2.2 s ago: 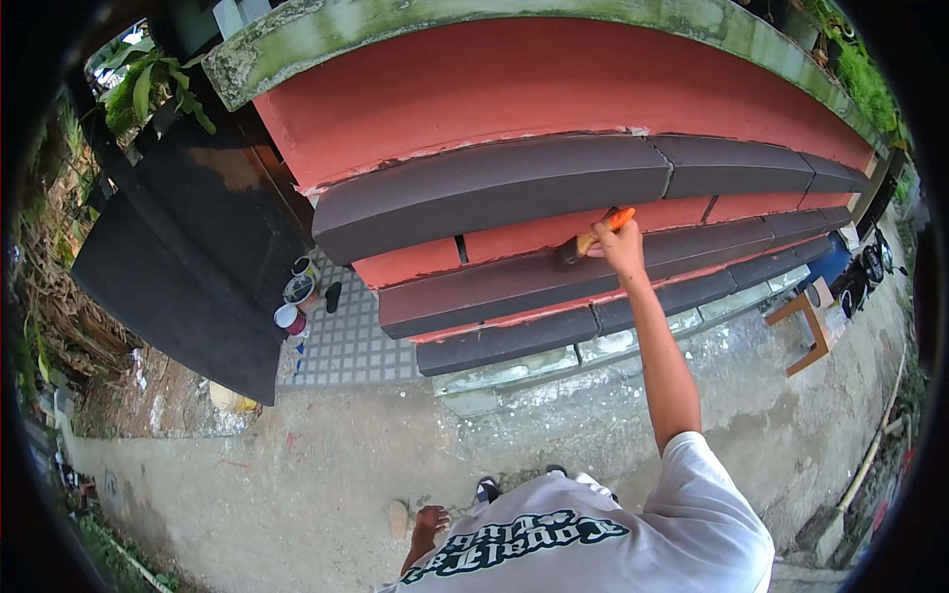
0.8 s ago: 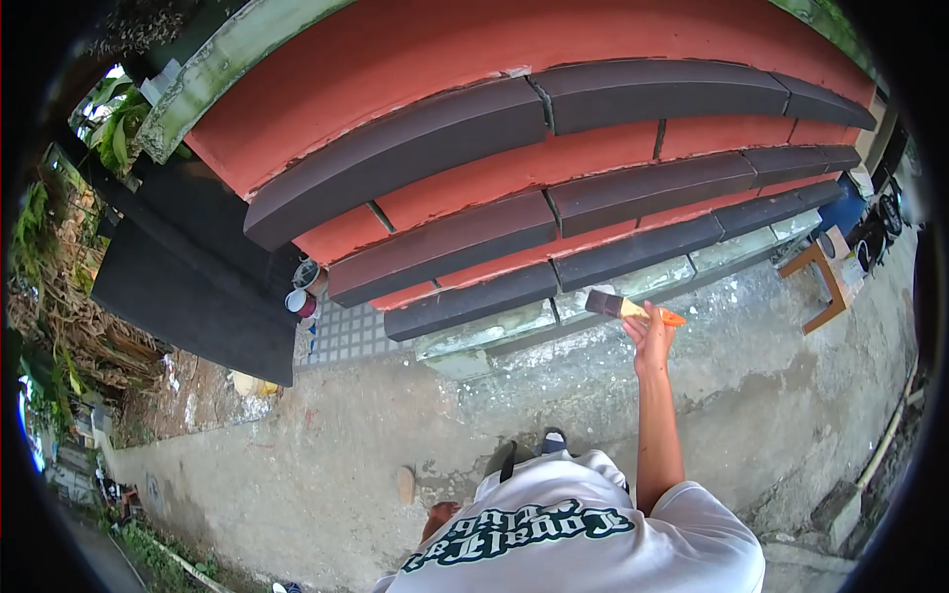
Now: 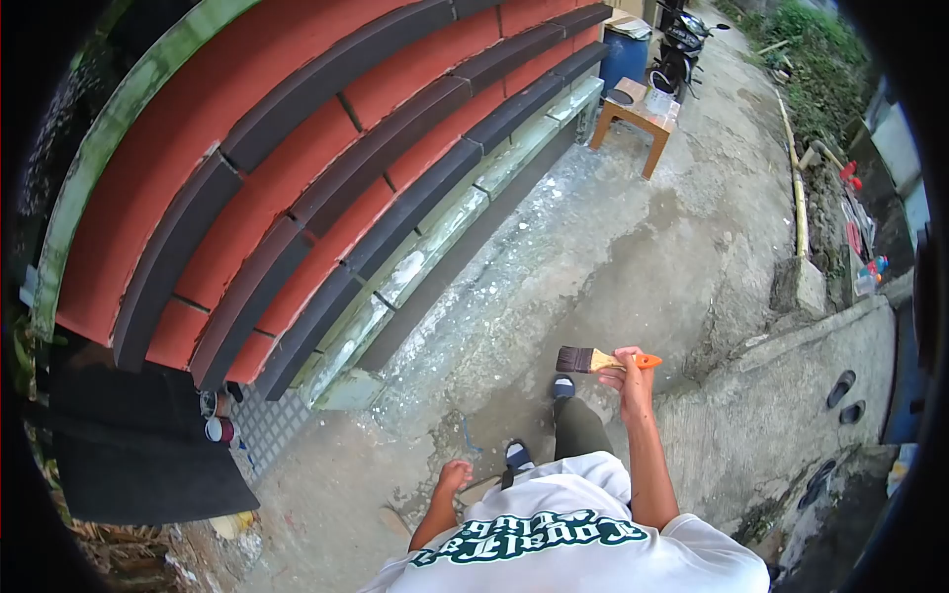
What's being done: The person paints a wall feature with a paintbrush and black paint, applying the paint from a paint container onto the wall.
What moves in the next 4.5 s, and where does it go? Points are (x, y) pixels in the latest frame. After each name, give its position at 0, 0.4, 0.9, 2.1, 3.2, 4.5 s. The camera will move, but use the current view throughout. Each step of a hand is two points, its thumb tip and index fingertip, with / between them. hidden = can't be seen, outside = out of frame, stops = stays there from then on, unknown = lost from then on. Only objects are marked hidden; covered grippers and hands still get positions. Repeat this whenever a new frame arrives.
paintbrush with orange-tipped handle: (605, 360) (704, 281) (760, 202) (740, 79) (667, 71) (675, 75)
left hand: (465, 462)/(469, 462) (504, 381)/(506, 383) (586, 289)/(588, 293) (658, 141)/(659, 145) (662, 120)/(661, 123) (680, 127)/(679, 132)
right hand: (622, 350)/(619, 353) (715, 279)/(712, 283) (768, 202)/(765, 206) (744, 77)/(743, 80) (668, 70)/(667, 71) (681, 72)/(678, 76)

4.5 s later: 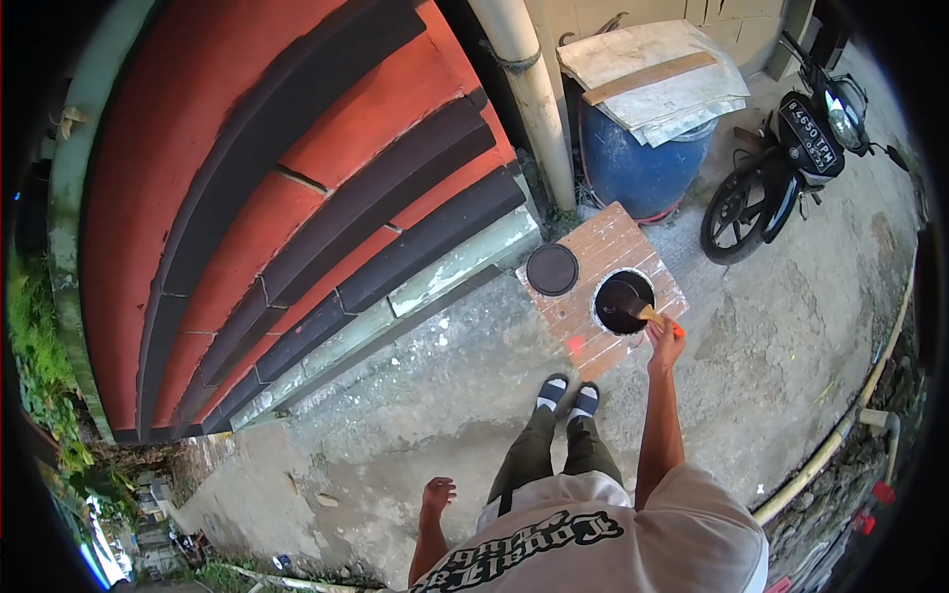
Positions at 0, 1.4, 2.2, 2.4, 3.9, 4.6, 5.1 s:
paintbrush with orange-tipped handle: (649, 316) (287, 500) (220, 498) (209, 494) (188, 457) (187, 449) (187, 446)
left hand: (447, 484)/(452, 480) (447, 572)/(453, 567) (385, 576)/(388, 573) (371, 572)/(374, 569) (279, 547)/(283, 547) (283, 516)/(284, 516) (285, 518)/(287, 518)
right hand: (669, 316)/(663, 313) (294, 505)/(287, 497) (218, 499)/(219, 491) (209, 495)/(209, 489) (188, 459)/(189, 456) (188, 451)/(186, 448) (189, 447)/(187, 445)

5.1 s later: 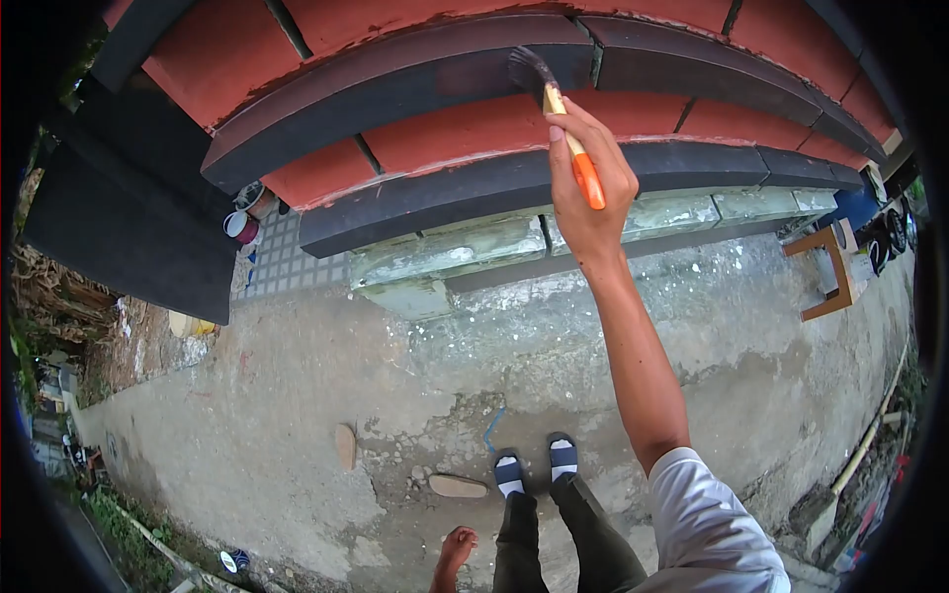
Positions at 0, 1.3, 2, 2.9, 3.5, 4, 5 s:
paintbrush with orange-tipped handle: (560, 119) (539, 133) (549, 134) (463, 129) (428, 140) (268, 206) (296, 205)
left hand: (472, 532)/(475, 532) (477, 539)/(480, 537) (475, 542)/(478, 540) (466, 558)/(469, 559) (461, 563)/(465, 565) (448, 560)/(452, 561) (443, 563)/(448, 562)
right hand: (560, 132)/(557, 117) (539, 149)/(536, 133) (548, 150)/(546, 133) (450, 145)/(444, 123) (422, 154)/(417, 133) (273, 223)/(265, 210) (296, 227)/(291, 213)

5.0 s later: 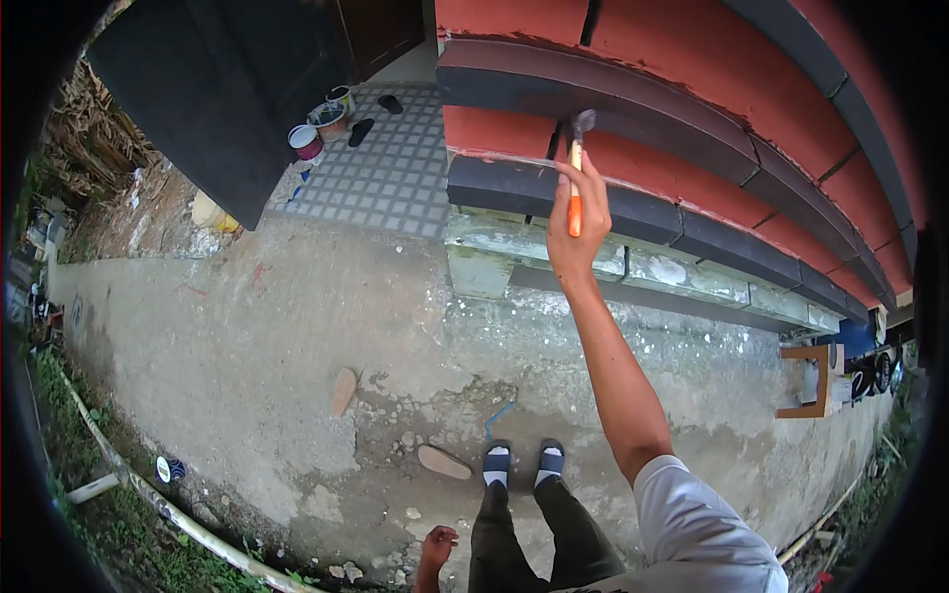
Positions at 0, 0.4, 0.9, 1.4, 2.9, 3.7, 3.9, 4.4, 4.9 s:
paintbrush with orange-tipped handle: (577, 163) (600, 151) (450, 131) (498, 126) (539, 143) (540, 159) (443, 153) (518, 154) (635, 179)
left hand: (450, 531)/(453, 531) (442, 540)/(446, 540) (437, 542)/(440, 541) (441, 542)/(444, 544) (442, 548)/(445, 549) (435, 556)/(439, 556) (434, 557)/(439, 555) (436, 559)/(441, 560) (441, 547)/(444, 547)
right hand: (567, 179)/(564, 166) (590, 162)/(582, 145) (452, 147)/(445, 134) (482, 135)/(482, 125) (520, 155)/(520, 145) (525, 170)/(523, 160) (438, 169)/(431, 161) (495, 165)/(496, 154) (627, 192)/(623, 178)

